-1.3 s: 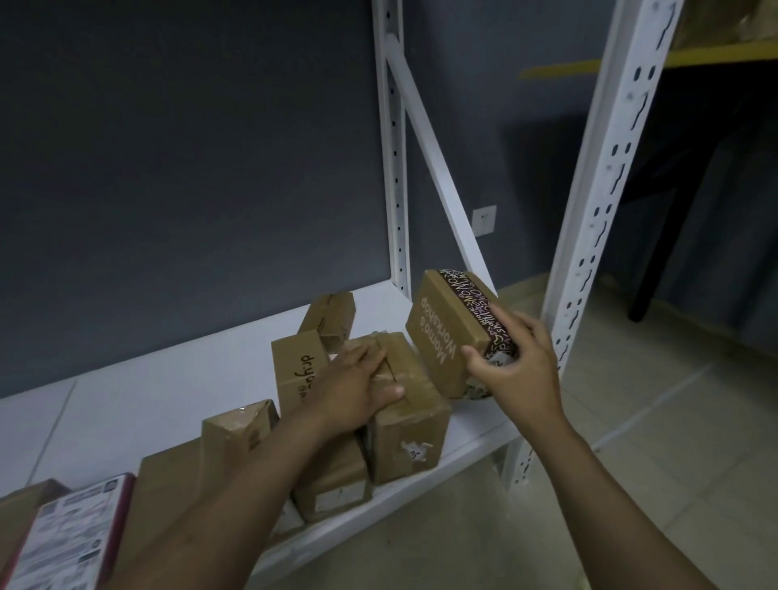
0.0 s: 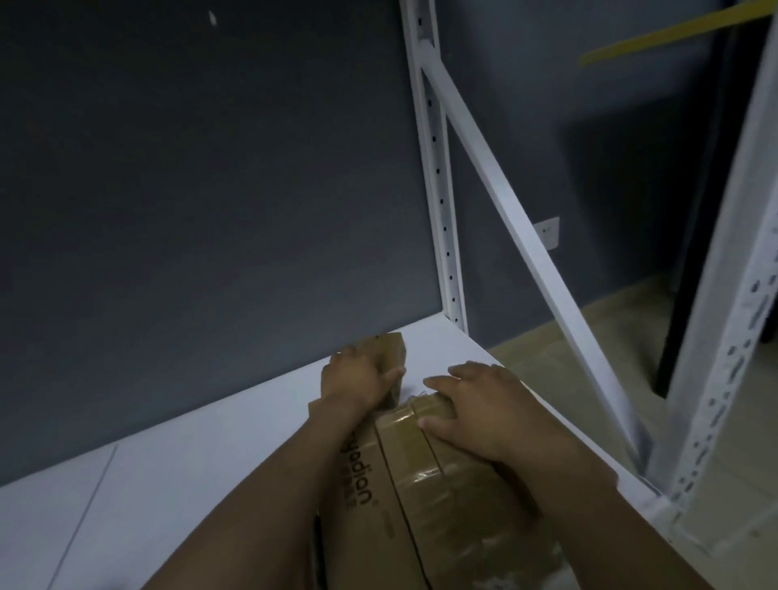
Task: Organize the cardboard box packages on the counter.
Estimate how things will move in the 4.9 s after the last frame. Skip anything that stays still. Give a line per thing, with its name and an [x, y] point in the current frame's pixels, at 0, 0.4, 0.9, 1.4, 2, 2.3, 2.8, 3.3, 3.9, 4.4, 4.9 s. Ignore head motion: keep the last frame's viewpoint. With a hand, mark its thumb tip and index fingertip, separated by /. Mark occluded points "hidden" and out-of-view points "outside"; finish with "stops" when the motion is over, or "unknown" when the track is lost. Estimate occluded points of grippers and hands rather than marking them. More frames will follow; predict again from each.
cardboard box with black patterned tape: [571, 456] [571, 456] [571, 456] [571, 456] [571, 456] [571, 456] [541, 466] [537, 469] [534, 463] stops
small cardboard box with white shipping label: [377, 359] [381, 363] [369, 326] [349, 400] [360, 398] [560, 378] [615, 448] [587, 444] [577, 432] [589, 444] [589, 444]
left hand: [400, 366]/[373, 350] [402, 391]/[370, 362] [346, 335]/[338, 319] [245, 356]/[317, 361] [321, 385]/[287, 365] [505, 432]/[446, 354] [555, 555]/[546, 433] [553, 546]/[524, 435] [553, 552]/[508, 425] outside/[392, 509] outside/[290, 517]
right hand: [416, 411]/[421, 373] [422, 415]/[422, 381] [423, 382]/[434, 318] [396, 395]/[424, 309] [424, 370]/[403, 374] [632, 383]/[628, 329] [646, 487]/[643, 429] [620, 488]/[602, 444] [607, 472]/[587, 423] [435, 586]/[413, 491] outside/[317, 510]

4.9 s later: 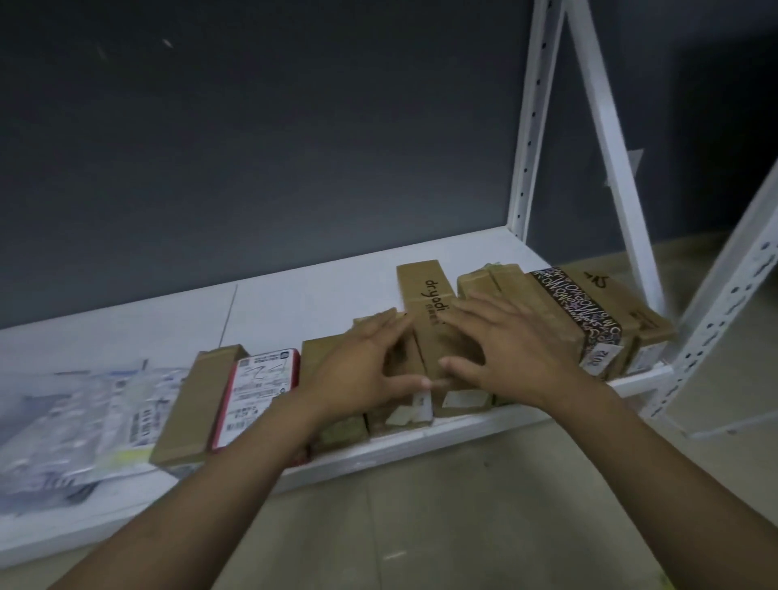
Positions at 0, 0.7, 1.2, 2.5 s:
small cardboard box with clear tape: [395, 371] [369, 373] [364, 372] [316, 374]
left hand: [433, 381]/[414, 305] [325, 445]/[316, 352] [314, 445]/[338, 345] [127, 468]/[114, 399]
right hand: [436, 357]/[433, 302] [381, 401]/[359, 348] [375, 401]/[359, 345] [117, 444]/[149, 408]

